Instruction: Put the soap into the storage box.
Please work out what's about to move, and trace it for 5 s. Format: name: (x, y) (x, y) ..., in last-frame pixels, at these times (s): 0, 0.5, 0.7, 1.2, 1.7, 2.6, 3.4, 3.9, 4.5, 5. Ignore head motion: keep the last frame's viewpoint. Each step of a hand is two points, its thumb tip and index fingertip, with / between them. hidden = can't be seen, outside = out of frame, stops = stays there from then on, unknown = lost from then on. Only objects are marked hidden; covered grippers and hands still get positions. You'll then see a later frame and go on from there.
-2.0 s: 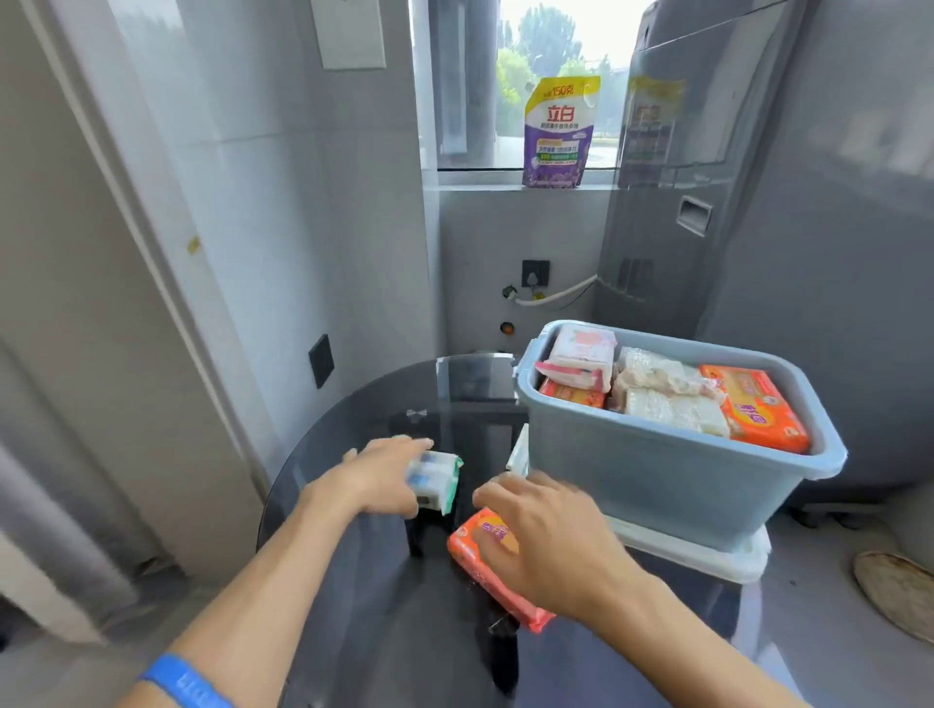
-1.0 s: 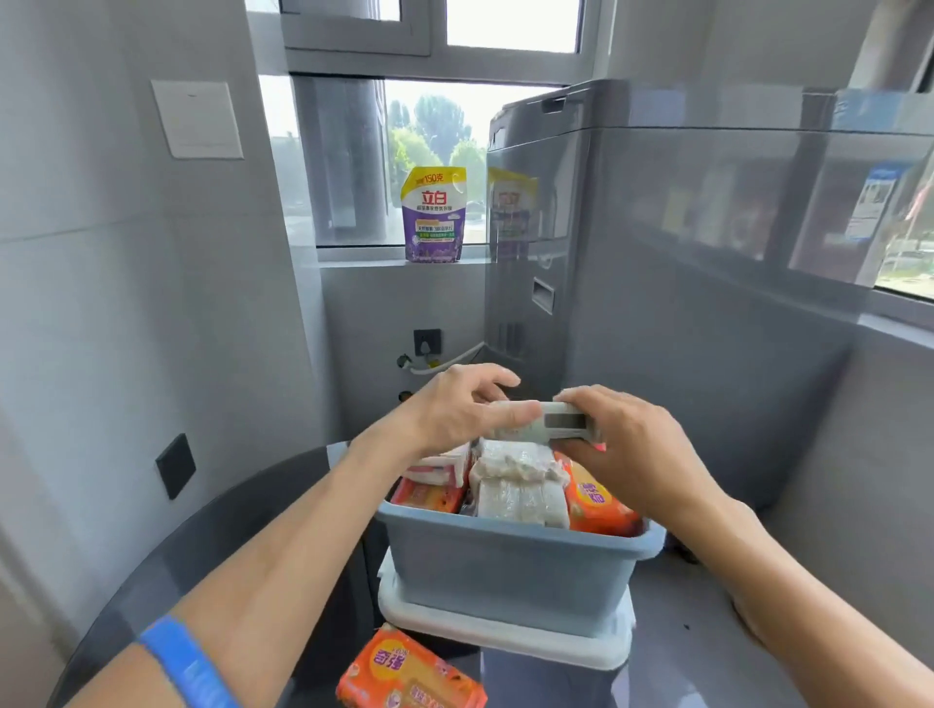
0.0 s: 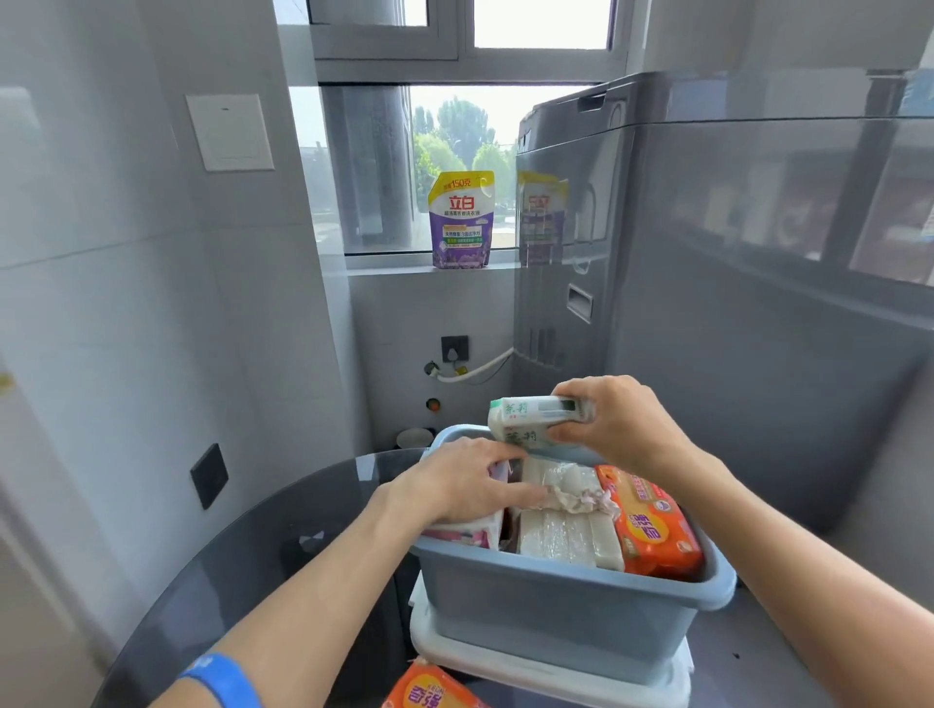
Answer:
white and green soap pack: (537, 420) (495, 439) (488, 438) (529, 399) (516, 423) (514, 450) (506, 457) (498, 454) (567, 422) (543, 445)
blue storage box: (566, 566) (566, 566) (566, 566) (566, 566) (571, 605) (575, 627) (571, 630) (566, 625) (569, 610) (561, 636)
left hand: (551, 492)/(529, 457) (478, 451)/(469, 449) (476, 458)/(469, 453) (548, 474)/(524, 488) (558, 478)/(543, 500) (497, 510)/(513, 488) (492, 518)/(497, 502) (500, 553)/(489, 493) (580, 503)/(553, 509) (570, 491)/(551, 515)
right hand: (547, 432)/(546, 407) (487, 452)/(504, 442) (486, 442)/(489, 434) (545, 396)/(545, 389) (524, 429)/(523, 405) (521, 444)/(543, 405) (506, 459)/(510, 434) (506, 464)/(518, 431) (578, 433)/(609, 405) (555, 470)/(571, 439)

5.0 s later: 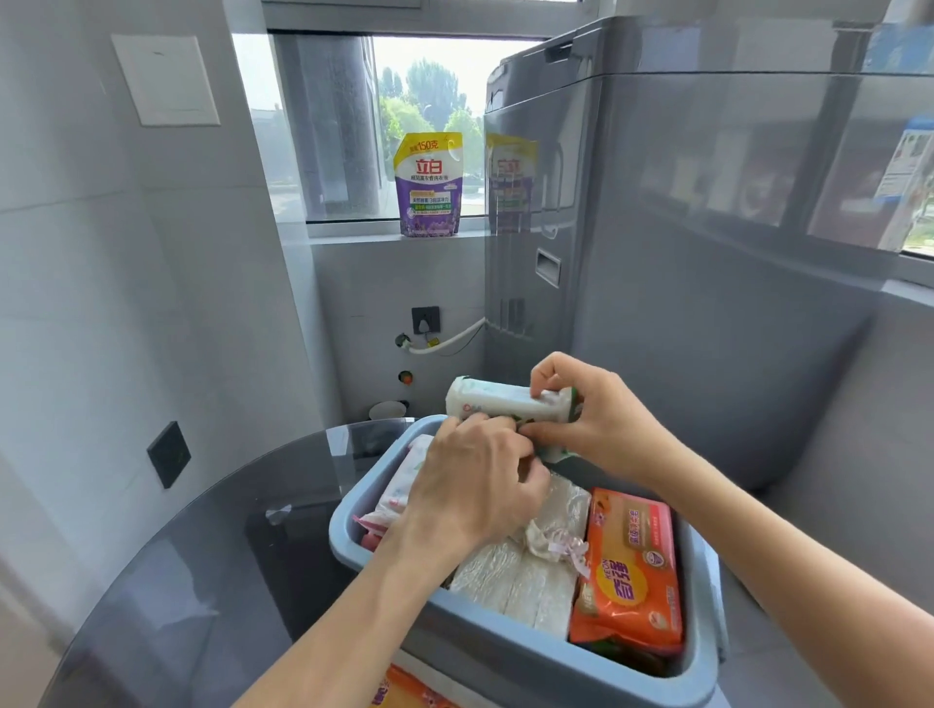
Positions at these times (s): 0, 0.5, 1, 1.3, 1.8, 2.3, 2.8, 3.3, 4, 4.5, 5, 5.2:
white and green soap pack: (508, 407) (502, 419) (486, 457) (482, 455) (440, 413) stops
orange soap pack: (409, 693) (409, 693) (409, 693) (409, 693) (409, 693) outside outside (726, 539) (589, 461) (597, 466) (591, 465) (586, 462)
orange soap pack: (630, 569) (630, 569) (630, 569) (630, 569) (630, 569) (630, 569) (587, 481) (565, 453) (546, 450) (554, 449) (547, 456) (547, 456)
blue storage box: (525, 591) (522, 601) (533, 627) (528, 623) (470, 525) (479, 523) (475, 517) stops
left hand: (535, 453)/(517, 477) (521, 450)/(503, 480) (449, 484)/(447, 490) (448, 649)/(465, 531) (442, 556)/(424, 500) (449, 552)/(419, 465) (580, 513)/(588, 446) (565, 510)/(557, 428) (564, 500)/(557, 416) (570, 514)/(573, 411) (529, 477)/(507, 494) (513, 469)/(492, 482)
right hand: (521, 432)/(536, 401) (518, 451)/(520, 421) (523, 478)/(513, 463) (511, 467)/(485, 431) (509, 520)/(491, 510) outside (503, 698)/(529, 681) (685, 478)/(646, 513) (577, 425)/(578, 426) (584, 434)/(598, 451) (583, 434)/(586, 439) (577, 435)/(587, 443)

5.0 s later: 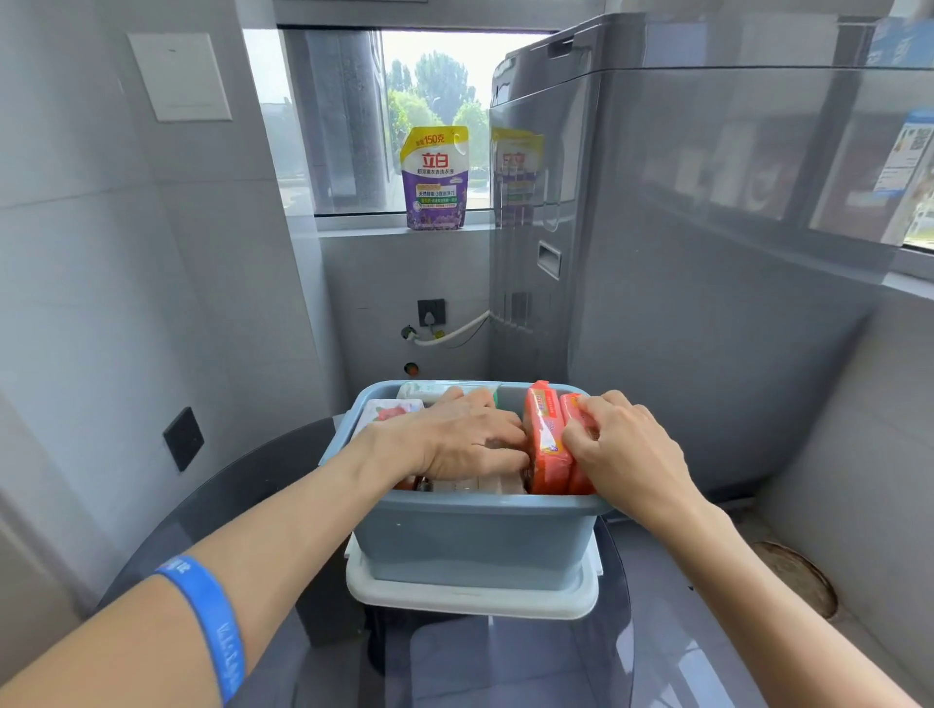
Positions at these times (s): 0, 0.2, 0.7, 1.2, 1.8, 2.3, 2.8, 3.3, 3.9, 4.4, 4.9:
orange soap pack: (578, 442) (574, 439) (616, 362) (599, 359) (521, 390) (539, 397) (538, 388) (617, 322) (583, 352) (522, 412) (367, 438)
orange soap pack: (544, 438) (544, 438) (531, 439) (547, 469) (545, 480) (542, 472) (542, 472) (539, 483) (540, 475) stops
left hand: (523, 456)/(502, 472) (508, 449)/(487, 461) (543, 423)/(529, 410) (576, 423)/(531, 436) (554, 433)/(527, 459) (492, 410)/(496, 378) (507, 415)/(510, 427) (580, 446)/(545, 462) (561, 433)/(526, 452) (517, 439)/(504, 450) (426, 491)/(405, 475)
right hand: (575, 417)/(580, 423) (569, 417)/(580, 426) (622, 352)/(617, 354) (608, 355)/(612, 335) (550, 419)/(547, 395) (549, 394)/(531, 385) (541, 399)/(551, 377) (632, 336)/(672, 314) (595, 365)/(624, 327) (538, 419)/(513, 420) (574, 442)/(575, 451)

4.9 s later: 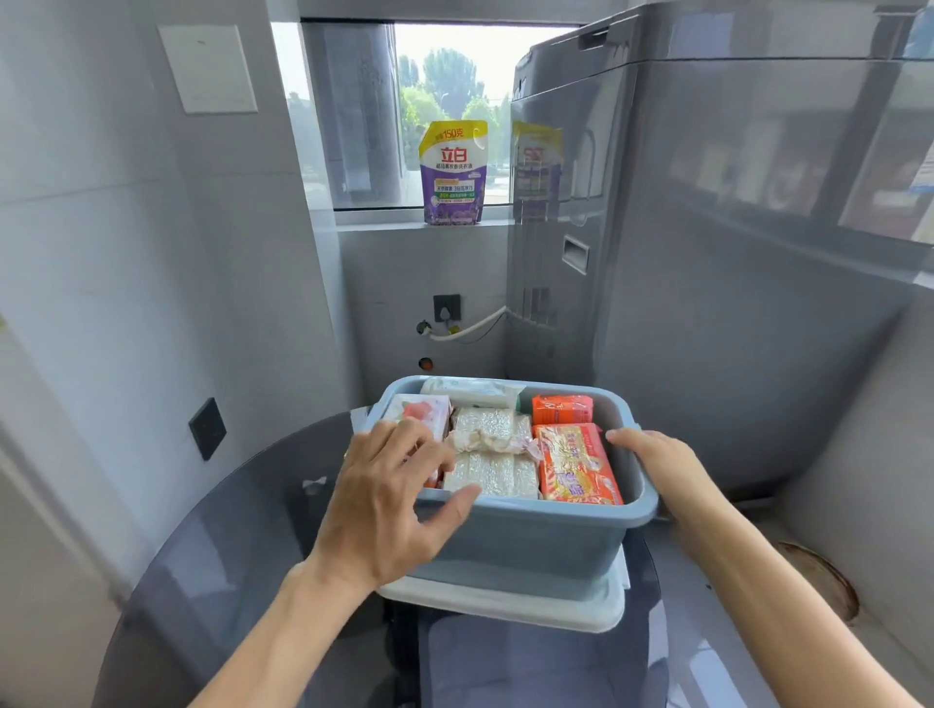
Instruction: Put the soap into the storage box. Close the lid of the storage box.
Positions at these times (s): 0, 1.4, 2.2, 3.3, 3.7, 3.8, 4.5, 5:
blue storage box: (505, 496) (361, 509) (379, 515) (385, 543) stops
white box lid with handle: (502, 596) (502, 596) (633, 582) (363, 471) (379, 461) stops
left hand: (466, 482)/(444, 466) (460, 538)/(441, 489) (481, 534)/(460, 520) (230, 478)/(234, 461) (247, 459)/(244, 460) (251, 450)/(265, 437) (248, 463)/(247, 442) (259, 466)/(245, 469)
right hand: (609, 436)/(609, 445) (526, 485)/(531, 514) (590, 547)/(647, 556) (429, 504)/(416, 515) (483, 426)/(474, 424) (485, 417)/(476, 433) (483, 438)/(507, 465) (510, 417)/(537, 447)

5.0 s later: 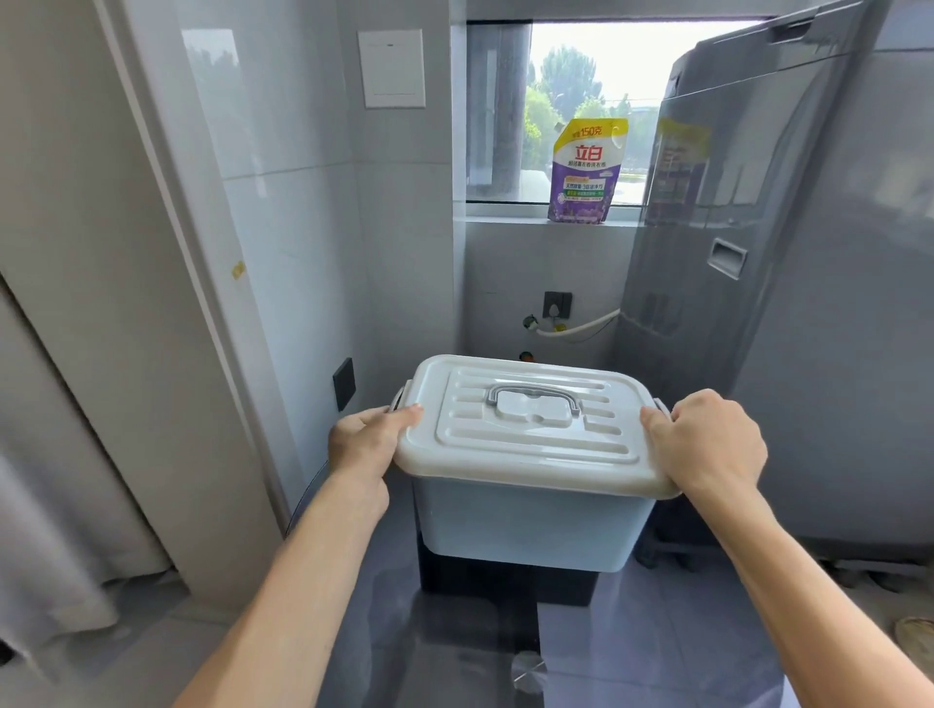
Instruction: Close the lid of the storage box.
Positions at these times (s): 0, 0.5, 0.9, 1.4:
left hand: (422, 411)/(404, 413) (418, 412)/(409, 403) (417, 411)/(420, 401) (416, 426)/(426, 424)
right hand: (654, 407)/(681, 441) (466, 399)/(470, 381) (424, 415)/(420, 398) (454, 408)/(447, 390)

